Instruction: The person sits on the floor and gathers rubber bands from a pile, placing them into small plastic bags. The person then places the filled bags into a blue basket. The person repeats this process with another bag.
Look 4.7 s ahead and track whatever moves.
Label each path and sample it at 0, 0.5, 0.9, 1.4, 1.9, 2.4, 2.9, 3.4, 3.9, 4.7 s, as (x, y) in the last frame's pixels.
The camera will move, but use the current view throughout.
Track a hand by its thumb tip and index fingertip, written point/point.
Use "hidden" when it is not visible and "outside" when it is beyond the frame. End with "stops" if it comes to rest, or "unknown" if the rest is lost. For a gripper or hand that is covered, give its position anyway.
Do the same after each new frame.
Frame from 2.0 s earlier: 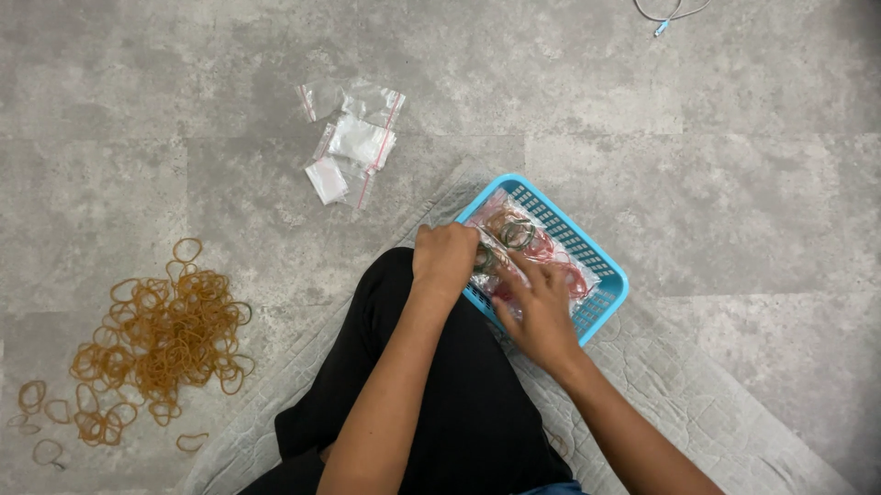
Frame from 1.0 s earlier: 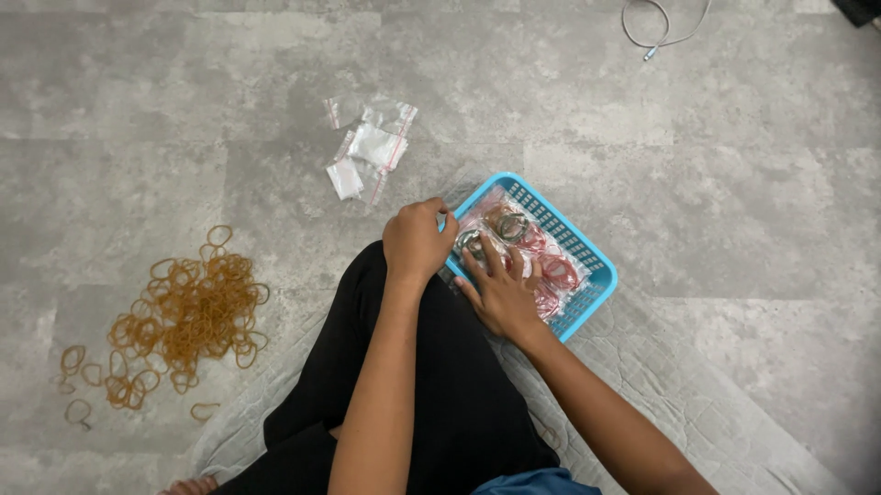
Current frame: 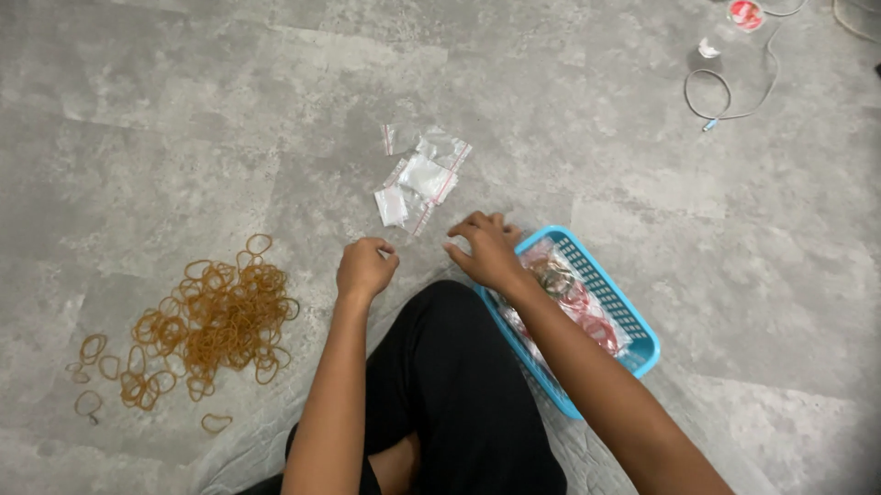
small clear zip bag: (417, 217) (360, 234) (366, 232) (346, 254) (359, 265) (371, 273) (373, 262) stops
left hand: (392, 258)/(392, 252) (345, 264)/(349, 262) (330, 265)/(330, 265) (312, 249)/(316, 249) (334, 280)/(333, 269) (338, 273)/(329, 291) (327, 265)/(326, 271) (347, 276)/(340, 235) stops
right hand: (449, 247)/(450, 238) (362, 248)/(364, 248) (350, 236)/(354, 235) (321, 248)/(321, 256) (338, 271)/(339, 273) (351, 270)/(358, 273) (364, 265)/(369, 264) (355, 258)/(351, 258) (354, 252)/(353, 250) (346, 252)/(350, 247)

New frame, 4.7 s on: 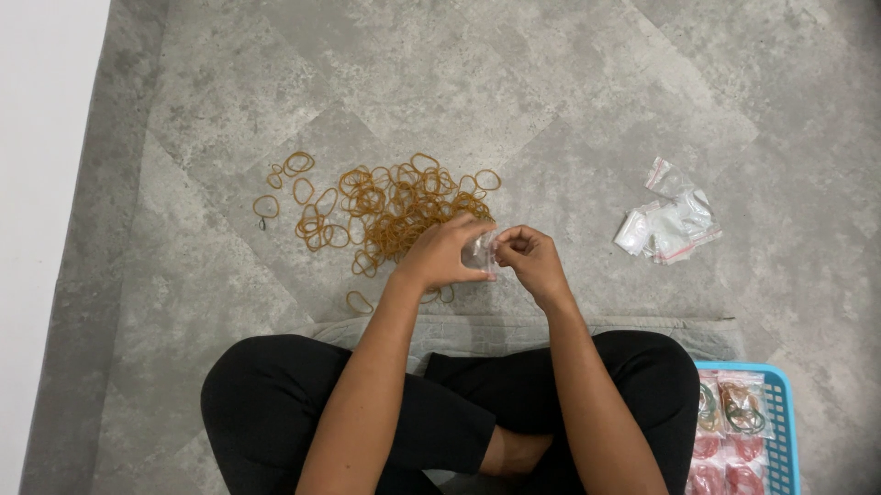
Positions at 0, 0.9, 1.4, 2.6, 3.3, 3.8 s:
small clear zip bag: (482, 252) (484, 254) (490, 254) (489, 251) (460, 221) (463, 221)
left hand: (490, 278)/(500, 230) (492, 272)/(503, 230) (498, 268)/(506, 235) (496, 265)/(501, 231) (471, 236)/(464, 198) (475, 241)/(467, 200)

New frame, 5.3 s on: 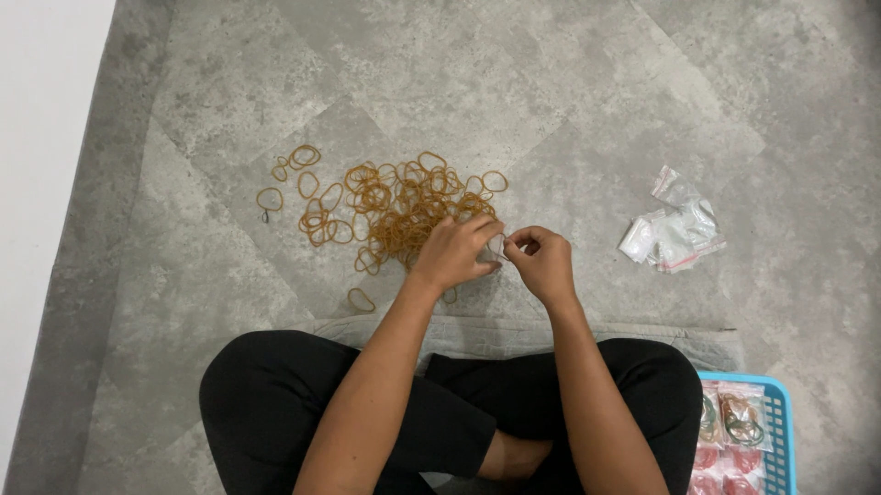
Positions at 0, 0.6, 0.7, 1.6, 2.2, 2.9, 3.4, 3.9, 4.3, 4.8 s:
small clear zip bag: (489, 247) (464, 205) (467, 206) (470, 219) (473, 221) (478, 224) (466, 216) (464, 215) (463, 220) (470, 224)
brown rubber band: hidden hidden hidden hidden hidden hidden (491, 226) (490, 228) (509, 210) (496, 215)
brown rubber band: hidden hidden hidden hidden hidden hidden hidden hidden (513, 223) (511, 247)
left hand: (499, 264)/(505, 229) (486, 218)/(463, 177) (488, 222)/(464, 180) (481, 237)/(474, 193) (478, 239)/(479, 196) (489, 247)/(487, 201) (483, 229)/(468, 188) (484, 226)/(467, 184) (476, 232)/(467, 191) (482, 238)/(477, 196)
right hand: (508, 245)/(508, 243) (510, 238)/(512, 232) (509, 241)/(512, 235) (491, 226)/(493, 222) (502, 222)/(499, 221) (500, 220)/(498, 219) (509, 231)/(511, 226) (500, 231)/(503, 231) (520, 224)/(525, 222) (512, 226)/(515, 222)

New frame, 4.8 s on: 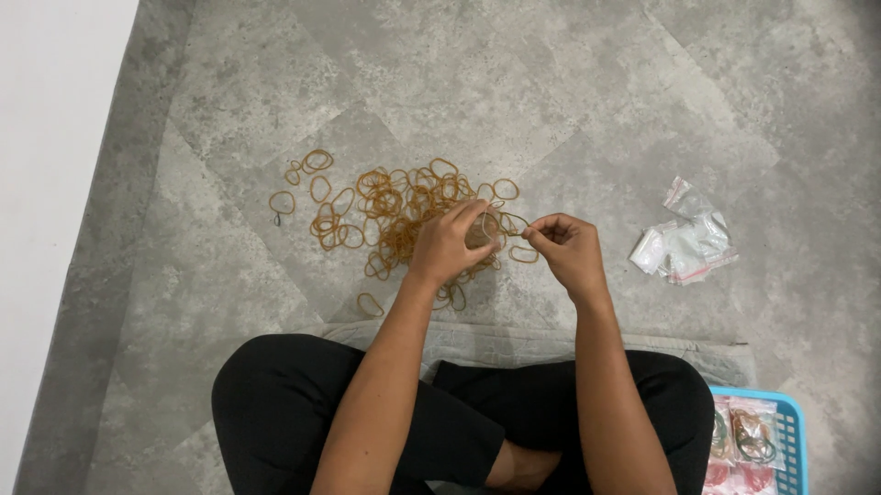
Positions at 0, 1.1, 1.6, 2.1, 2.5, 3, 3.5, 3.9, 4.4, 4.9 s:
brown rubber band: (523, 254) (523, 254) (523, 254) (523, 254) (515, 257) (534, 228) (513, 231) (510, 231) (503, 234) (496, 234)
left hand: (494, 245)/(490, 203) (502, 257)/(505, 216) (493, 241)/(485, 197) (492, 239)/(482, 197) (492, 241)/(482, 196) (494, 253)/(489, 209) (504, 258)/(497, 216) stops
right hand: (524, 234)/(527, 230) (514, 237)/(514, 231) (531, 235)/(531, 227) (539, 256)/(541, 264) (529, 258)/(536, 263) (533, 230)/(534, 233) (531, 231)/(534, 232) (528, 231)/(533, 234) (518, 234)/(524, 236) (500, 241)/(498, 237)

